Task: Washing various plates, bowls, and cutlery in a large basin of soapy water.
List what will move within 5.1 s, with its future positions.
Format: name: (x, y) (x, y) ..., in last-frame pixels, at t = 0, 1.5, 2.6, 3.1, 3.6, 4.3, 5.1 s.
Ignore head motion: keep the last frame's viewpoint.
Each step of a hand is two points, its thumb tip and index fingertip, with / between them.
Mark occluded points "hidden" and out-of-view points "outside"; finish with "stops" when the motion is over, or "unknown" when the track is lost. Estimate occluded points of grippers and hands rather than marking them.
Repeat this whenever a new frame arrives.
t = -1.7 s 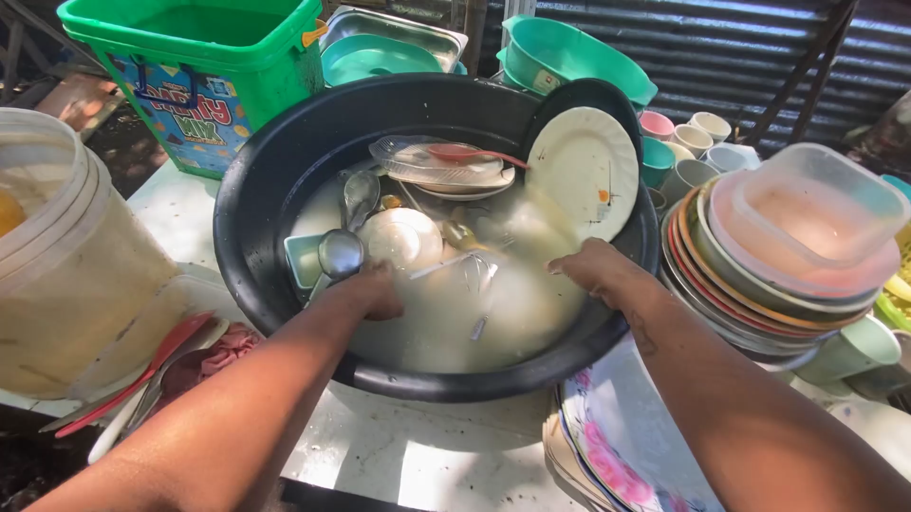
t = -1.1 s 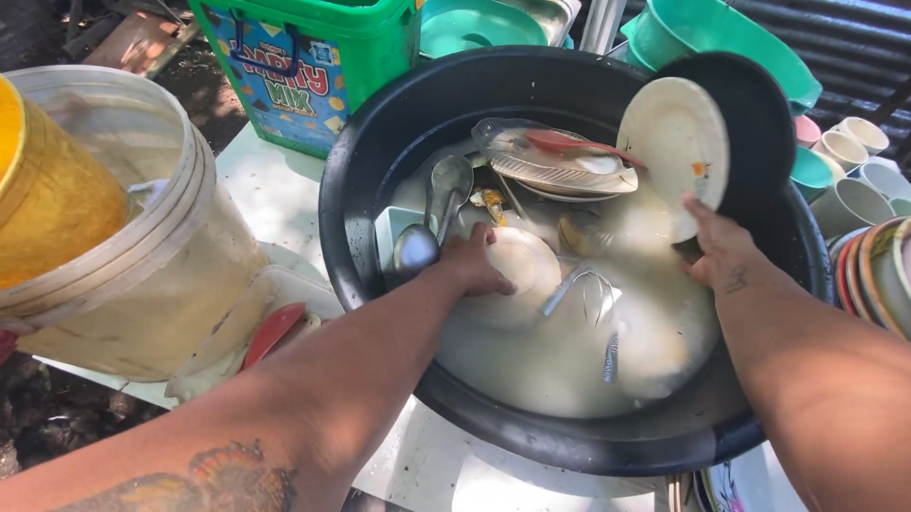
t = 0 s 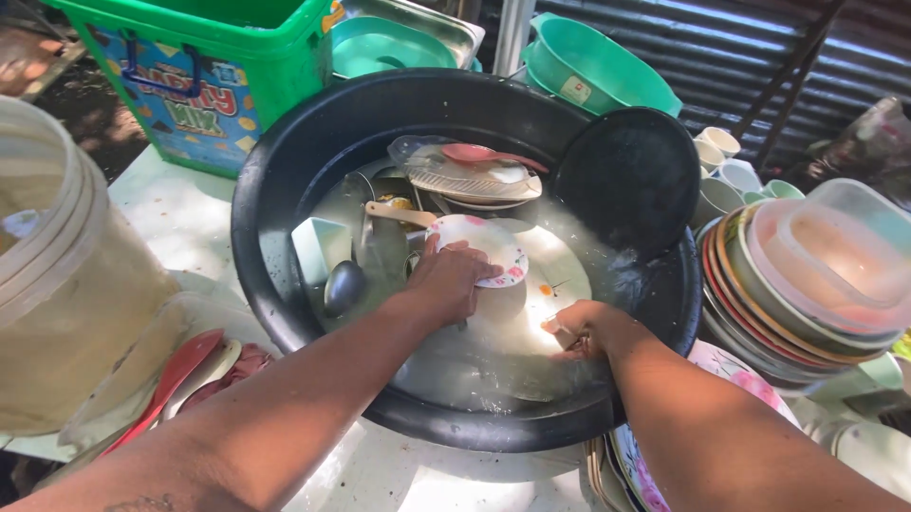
large cream plate with orange stain: (530, 292) (788, 389) outside stops
small pink floral saucer: (480, 250) (905, 427) outside stops
black oval plate: (626, 185) (626, 185) (626, 185) (626, 185) (635, 193) (595, 345) (595, 345)
square plate with leaf pattern: (477, 185) (477, 185) (477, 185) (477, 185) (477, 185) (477, 185) (604, 182)
clear ribbed glass plate: (453, 162) (453, 162) (453, 162) (453, 162) (453, 162) (404, 158) (374, 181)
pink rice paddle: (487, 155) (487, 155) (487, 155) (487, 155) (487, 155) (453, 148) (384, 152)
left hand: (474, 291)/(503, 275) (874, 420)/(858, 366) (800, 412)/(781, 384) (539, 367)/(517, 339) (490, 363)/(461, 345) (398, 185)/(395, 184) (399, 224)/(393, 216)
right hand: (544, 325)/(555, 328) outside/(892, 387) unknown

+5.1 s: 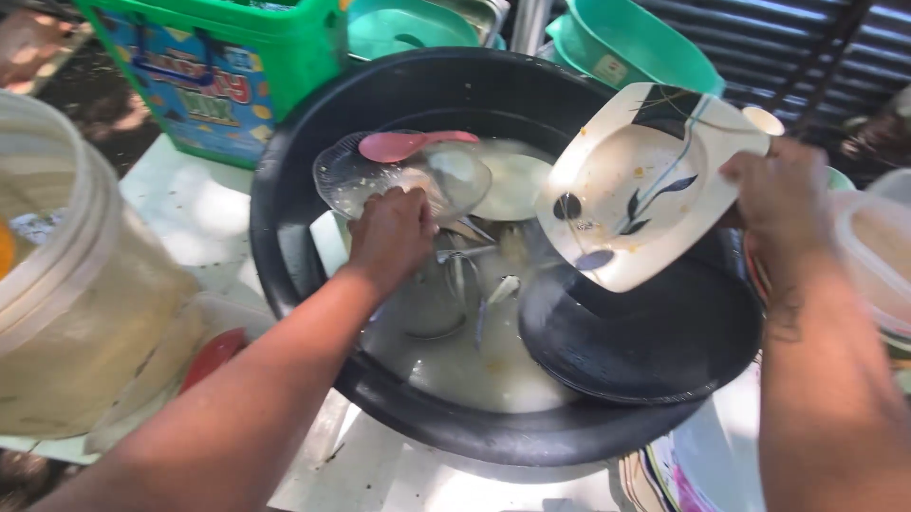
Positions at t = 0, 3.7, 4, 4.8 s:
square plate with leaf pattern: (648, 182) outside outside outside
clear ribbed glass plate: (401, 176) (577, 223) stops
pink rice paddle: (410, 144) (617, 201) stops
shallow white bowl: (510, 185) outside outside outside
left hand: (430, 225)/(424, 217) outside outside outside
right hand: (723, 165)/(722, 154) outside outside outside

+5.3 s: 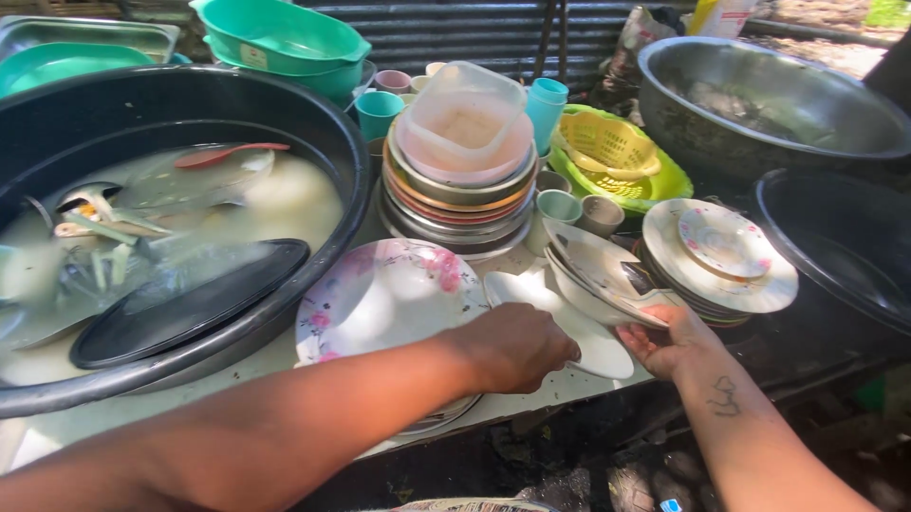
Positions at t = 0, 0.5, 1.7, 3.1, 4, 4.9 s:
black oval plate: (192, 302) (192, 302) (192, 302) (192, 302) (192, 302) (261, 309)
square plate with leaf pattern: (609, 270) (597, 283) (625, 284) (453, 266) hidden hidden
shallow white bowl: (562, 327) (566, 368) hidden hidden hidden hidden
stack of white bowls with blue and yellow flowers: (591, 294) (571, 310) hidden (633, 306) stops
stack of pink rose plates: (391, 313) (391, 313) (402, 336) (428, 362) (433, 358) (443, 343)
left hand: (543, 372)/(563, 367) (544, 385)/(583, 361) (337, 342)/(334, 341) (318, 344)/(325, 333) (317, 334)/(344, 309) (114, 297)/(83, 259)
right hand: (643, 312)/(640, 315) (626, 326)/(624, 324) (685, 251)/(683, 239) (478, 299)/(476, 280) (371, 220)/(375, 196) (253, 282)/(296, 247)

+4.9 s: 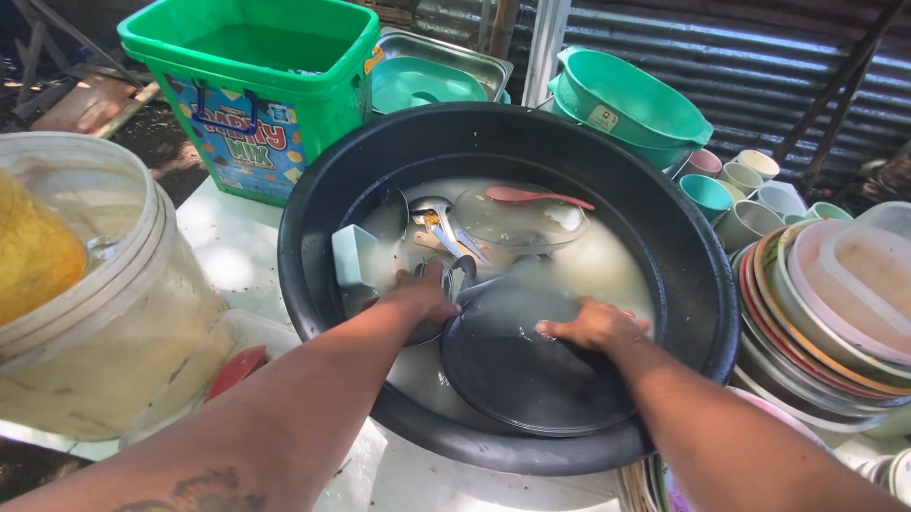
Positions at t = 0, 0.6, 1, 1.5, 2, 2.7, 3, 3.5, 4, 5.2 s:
black oval plate: (538, 353) (719, 241) outside outside outside outside outside outside outside hidden
left hand: (459, 309)/(433, 259) (557, 277)/(540, 209) (778, 379)/(778, 308) outside outside outside outside outside outside (476, 341)/(452, 312)
right hand: (552, 329)/(589, 304) (835, 246)/(854, 242) outside outside outside outside outside outside outside (611, 350)/(631, 300)

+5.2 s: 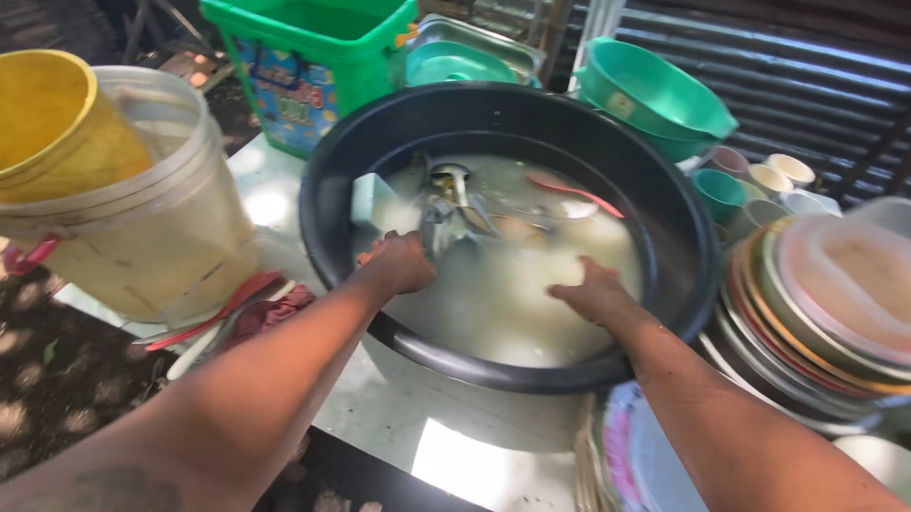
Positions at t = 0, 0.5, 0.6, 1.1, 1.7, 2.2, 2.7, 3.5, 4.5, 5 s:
clear ribbed glass plate: (541, 203) (539, 217) (551, 248) (487, 278) (480, 235) (689, 153) outside outside outside hidden
pink rice paddle: (572, 193) (550, 195) (558, 236) (594, 307) stops
stack of white bowls with blue and yellow flowers: (875, 462) (875, 462) (875, 462) (875, 462) (875, 462) (875, 462) outside outside stops
left hand: (434, 264)/(422, 243) (394, 268)/(407, 245) (406, 267)/(412, 246) (439, 263)/(445, 269) (426, 197)/(423, 194) (575, 143)/(586, 114) outside (863, 489)/(850, 483) outside (583, 287)/(571, 282)
right hand: (555, 292)/(583, 255) (497, 255)/(494, 254) (499, 282)/(496, 279) (468, 266)/(461, 236) (457, 286)/(459, 264) (665, 251)/(701, 258) outside outside outside (613, 298)/(626, 270)

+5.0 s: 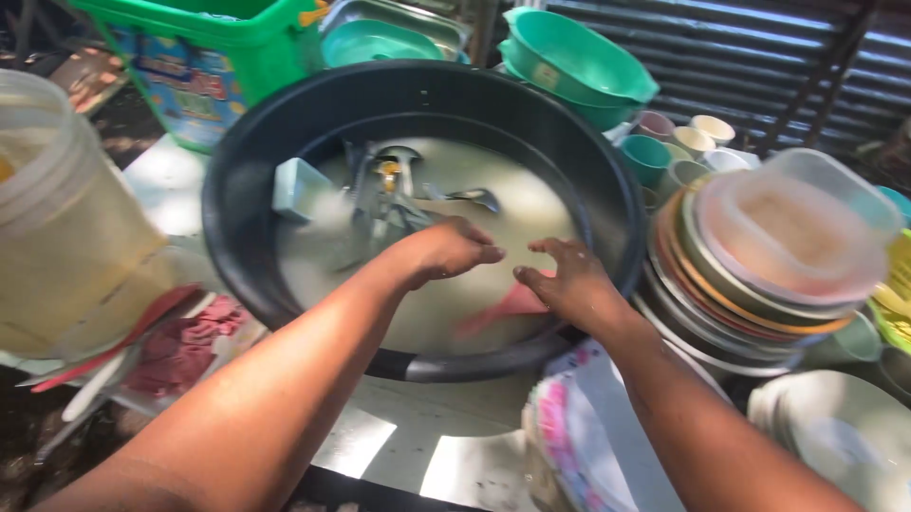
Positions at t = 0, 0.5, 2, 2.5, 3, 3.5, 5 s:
pink rice paddle: (510, 303) (466, 307) (470, 248) (446, 213) (192, 202) (201, 291) (176, 299)
small pale blue square container: (303, 189) (303, 189) (303, 189) (303, 189) (303, 189) (326, 179) (763, 214)
left hand: (501, 256)/(494, 253) (400, 245)/(380, 208) (380, 197)/(384, 198) (431, 172)/(441, 193) (184, 211)/(192, 208) (170, 248)/(146, 220) (414, 267)/(411, 247)
right hand: (529, 264)/(543, 236) (385, 292)/(427, 252) (464, 276)/(465, 263) (413, 214)/(414, 209) (333, 242)/(334, 213) (293, 229)/(286, 189) (771, 209)/(762, 195)

